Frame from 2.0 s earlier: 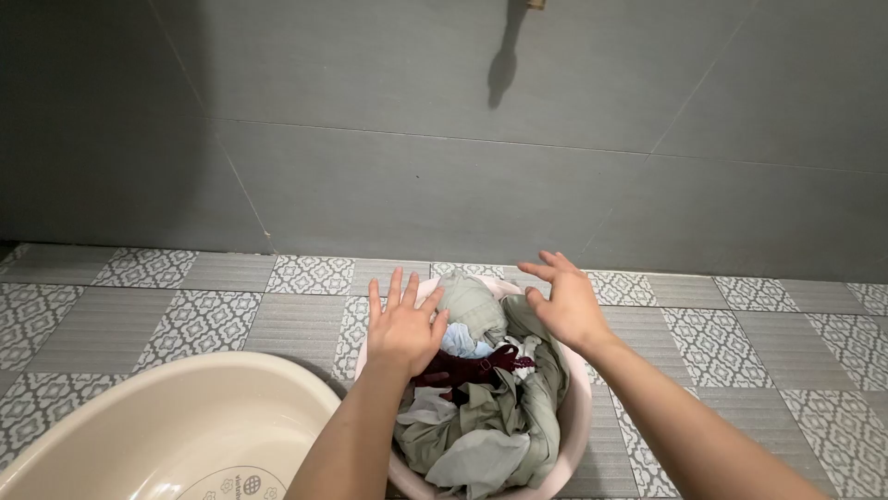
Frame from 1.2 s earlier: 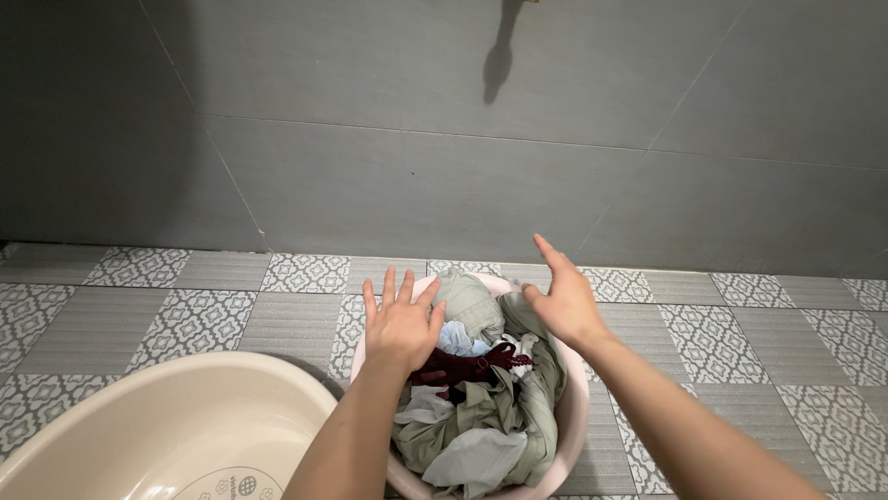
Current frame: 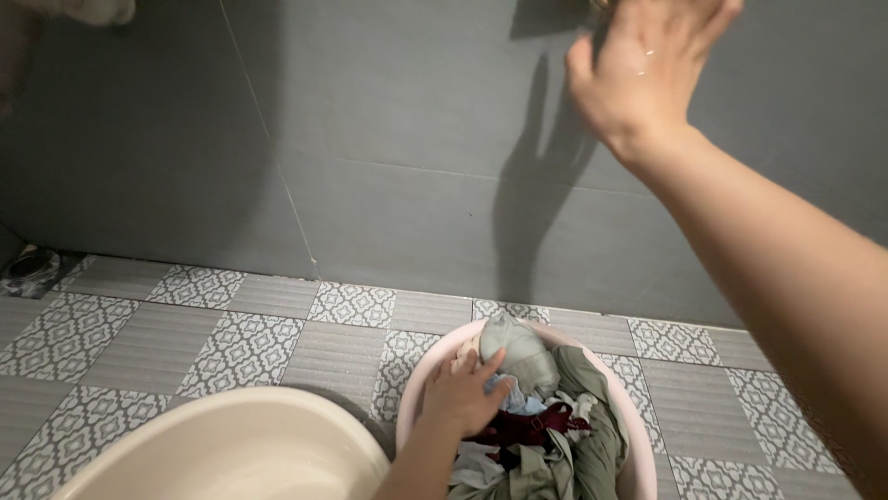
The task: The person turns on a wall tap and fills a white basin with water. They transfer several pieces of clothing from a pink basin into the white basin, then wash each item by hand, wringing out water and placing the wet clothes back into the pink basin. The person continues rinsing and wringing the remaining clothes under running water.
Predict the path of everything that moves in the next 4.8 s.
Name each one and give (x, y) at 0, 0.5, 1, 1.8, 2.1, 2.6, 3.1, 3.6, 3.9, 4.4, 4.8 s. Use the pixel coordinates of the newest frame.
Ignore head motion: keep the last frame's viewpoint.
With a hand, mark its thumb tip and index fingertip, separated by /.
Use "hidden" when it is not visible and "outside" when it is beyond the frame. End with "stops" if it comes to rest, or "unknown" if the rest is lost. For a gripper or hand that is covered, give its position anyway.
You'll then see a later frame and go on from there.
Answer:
gray-green garment: (518, 353) (518, 353) (518, 353) (518, 353) (513, 366) (503, 350) (492, 388) (514, 415) (512, 408) stops
left hand: (512, 380)/(503, 347) (512, 386)/(500, 353) (512, 385)/(498, 350) (508, 389)/(497, 350) (499, 418)/(490, 409) (502, 417)/(497, 320) (492, 433)/(499, 342) (524, 409)/(501, 382) (512, 406)/(490, 368) (509, 404)/(511, 369) (508, 403)/(507, 378)

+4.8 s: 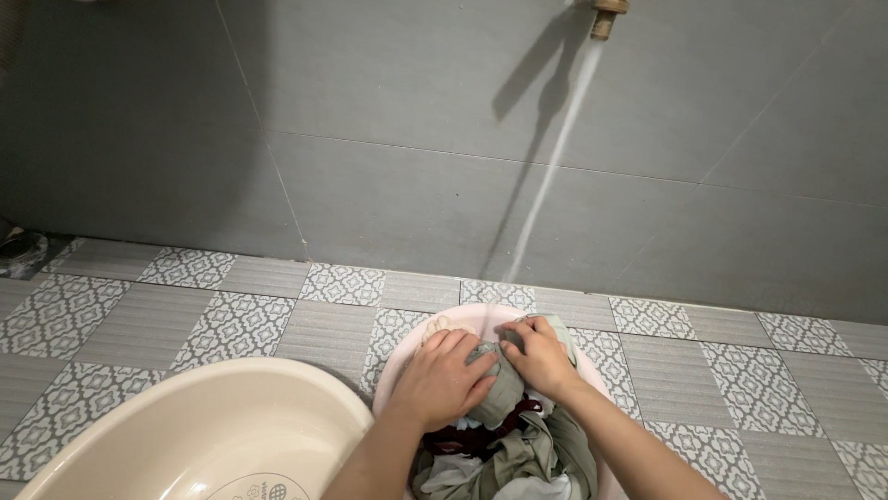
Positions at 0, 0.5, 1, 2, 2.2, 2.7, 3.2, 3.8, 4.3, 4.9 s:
pink plastic basin: (498, 419) (498, 419) (504, 427) (499, 419) (528, 420) (724, 459) (748, 481) stops
large cream-white basin: (208, 458) (208, 458) (208, 458) (208, 458) (208, 458) (208, 458) (335, 396) (455, 372) (453, 372) (464, 399)
gray-green garment: (495, 386) (496, 381) (496, 384) (509, 390) (533, 386) (750, 414) (750, 414) (767, 436) (777, 402) (641, 275)
left hand: (490, 383)/(491, 359) (492, 397)/(502, 349) (478, 428)/(503, 377) (494, 421)/(523, 392) (536, 412)/(567, 399) (400, 315)/(357, 315) (470, 342)/(445, 343) (563, 464)/(579, 394) (563, 482)/(581, 404) (570, 334)/(549, 218)
right hand: (504, 345)/(506, 327) (547, 346)/(569, 313) (582, 377)/(588, 348) (566, 372)/(585, 347) (609, 381)/(615, 360) (817, 443)/(834, 432) (663, 325)/(668, 298) (691, 425)/(695, 388) (731, 353)/(753, 343) (789, 149)/(780, 165)

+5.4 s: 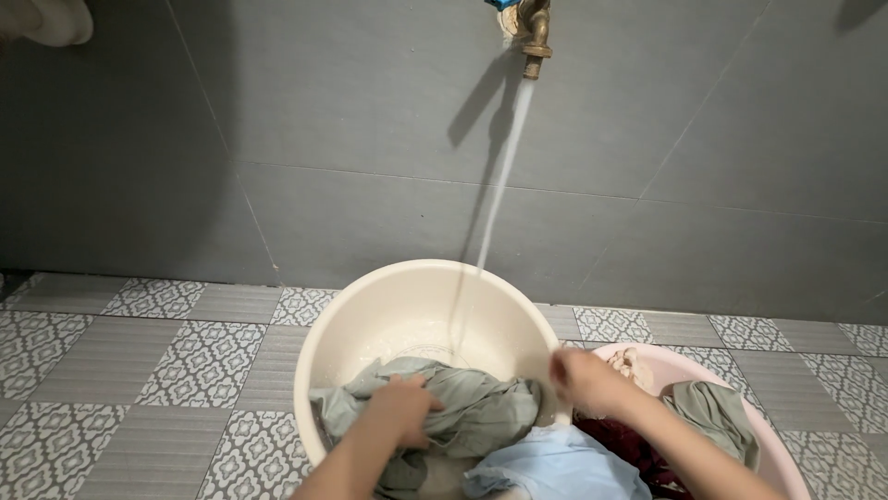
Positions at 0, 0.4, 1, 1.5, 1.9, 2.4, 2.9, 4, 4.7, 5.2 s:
small light blue garment: (558, 468) (560, 456) (414, 317) stops
peach garment: (627, 369) (627, 369) (627, 369) (604, 385) (611, 302) (468, 297) (421, 355) (403, 352) stops
dark maroon garment: (627, 447) (627, 447) (627, 447) (627, 447) (627, 447) (627, 447) (589, 419) (454, 370) (454, 363) (449, 363)
olive green and pale gray clothes bundle: (713, 424) (713, 424) (713, 424) (713, 424) (713, 424) (713, 424) (713, 424) (713, 424) (677, 470) (670, 464)
left hand: (420, 443)/(442, 402) (419, 430)/(457, 378) (419, 433)/(460, 418) (425, 436)/(462, 416) (496, 406)/(481, 328) (415, 325)/(391, 296) (453, 405)/(445, 376) (458, 329)/(413, 318) (472, 356)/(432, 332) (440, 390)/(417, 355)
right hand: (556, 398)/(554, 382) (562, 421)/(551, 407) (583, 383)/(590, 372) (609, 386)/(616, 375) (656, 261)/(654, 261) (543, 285)/(529, 282) (600, 456)/(589, 407) (518, 332)/(506, 328) (687, 431)/(717, 446) (684, 429)/(698, 446)

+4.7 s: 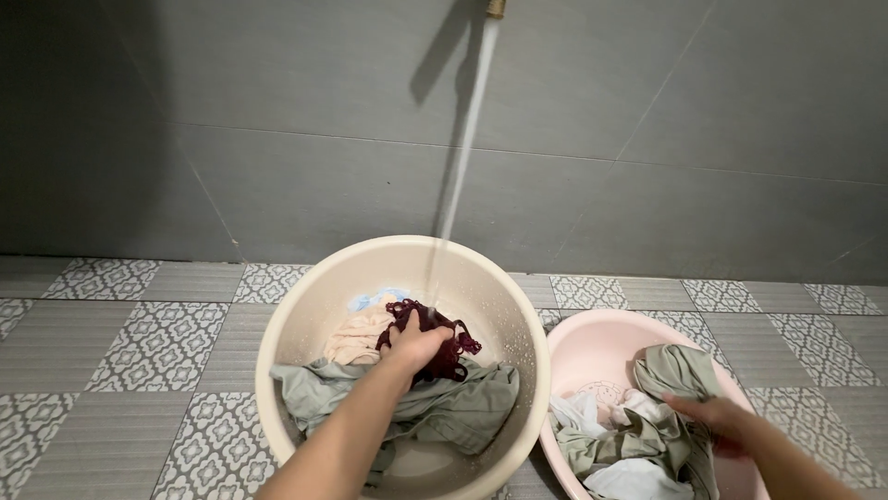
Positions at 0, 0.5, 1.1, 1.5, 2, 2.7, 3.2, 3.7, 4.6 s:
dark maroon garment: (430, 340) (425, 340) (425, 370) (413, 437) (454, 340) stops
olive green and pale gray clothes bundle: (649, 433) (643, 428) (675, 308) (485, 353) (458, 364) (461, 390) (431, 390) (389, 400) (393, 395)
small white cloth: (638, 406) (638, 406) (638, 406) (638, 406) (638, 406) (626, 404) (532, 255) (437, 317) (437, 317)
left hand: (449, 332)/(408, 309) (416, 368)/(392, 334) (410, 386)/(411, 367) (406, 423)/(410, 410) (451, 332)/(423, 303) (431, 382)/(454, 377) (489, 417)/(456, 379) (463, 402)/(461, 388) (422, 421)/(452, 391)
right hand: (659, 396)/(687, 408) (656, 394)/(669, 409) (719, 239)/(688, 237) (540, 256)/(521, 266) (608, 321)/(614, 320) (626, 407)/(636, 406) (571, 260)/(568, 259) (497, 355)/(488, 336) (491, 400)/(477, 339)

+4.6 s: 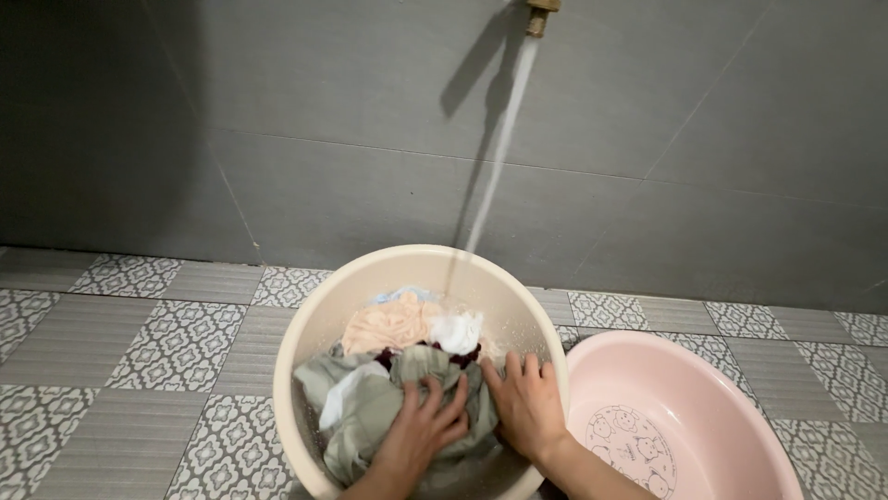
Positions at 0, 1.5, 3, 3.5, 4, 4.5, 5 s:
pink plastic basin: (677, 435) (700, 355) (391, 296) (437, 304) (571, 340) (608, 340) (672, 358)
left hand: (428, 438)/(460, 408) (467, 418)/(453, 416) (310, 200)/(309, 193) (304, 288)/(307, 271) (482, 367)/(472, 322) (518, 398)/(503, 347) (553, 348)/(522, 305)
right hand: (501, 420)/(487, 355) (778, 347)/(790, 314) (489, 342)/(481, 353) (569, 288)/(572, 293) (616, 176)/(640, 209) (606, 197)/(634, 199) (794, 380)/(812, 390)

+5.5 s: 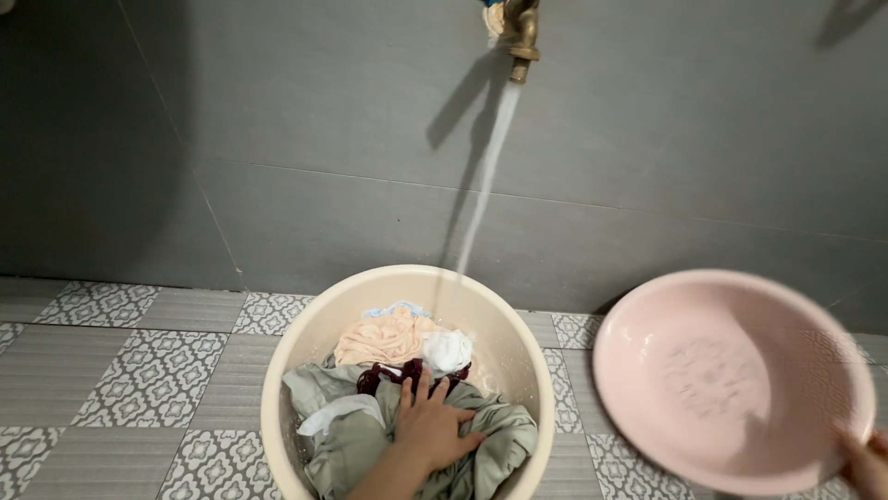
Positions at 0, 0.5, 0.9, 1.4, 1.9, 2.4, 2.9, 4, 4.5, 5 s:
pink plastic basin: (731, 381) (728, 318) (694, 387) (693, 402) (680, 392) stops
small white cloth: (447, 350) (447, 350) (447, 350) (447, 350) (442, 350) (452, 304) (457, 316) (447, 288) (460, 333) (452, 321)
left hand: (486, 439)/(475, 415) (483, 440)/(470, 419) (479, 446)/(463, 426) (479, 447)/(463, 423) (467, 428)/(463, 416) (432, 302)/(449, 315) (453, 311)/(459, 315) (446, 291)/(435, 268) (435, 305)/(456, 320) (463, 269)/(461, 290)
right hand: (817, 419)/(841, 420) (791, 362)/(815, 354) (786, 446)/(815, 430) (714, 442)/(736, 413) (455, 361)/(468, 338) (484, 268)/(475, 281) (484, 279)/(456, 299) (470, 286)/(461, 295) (458, 297)/(456, 318) (462, 278)/(426, 298)

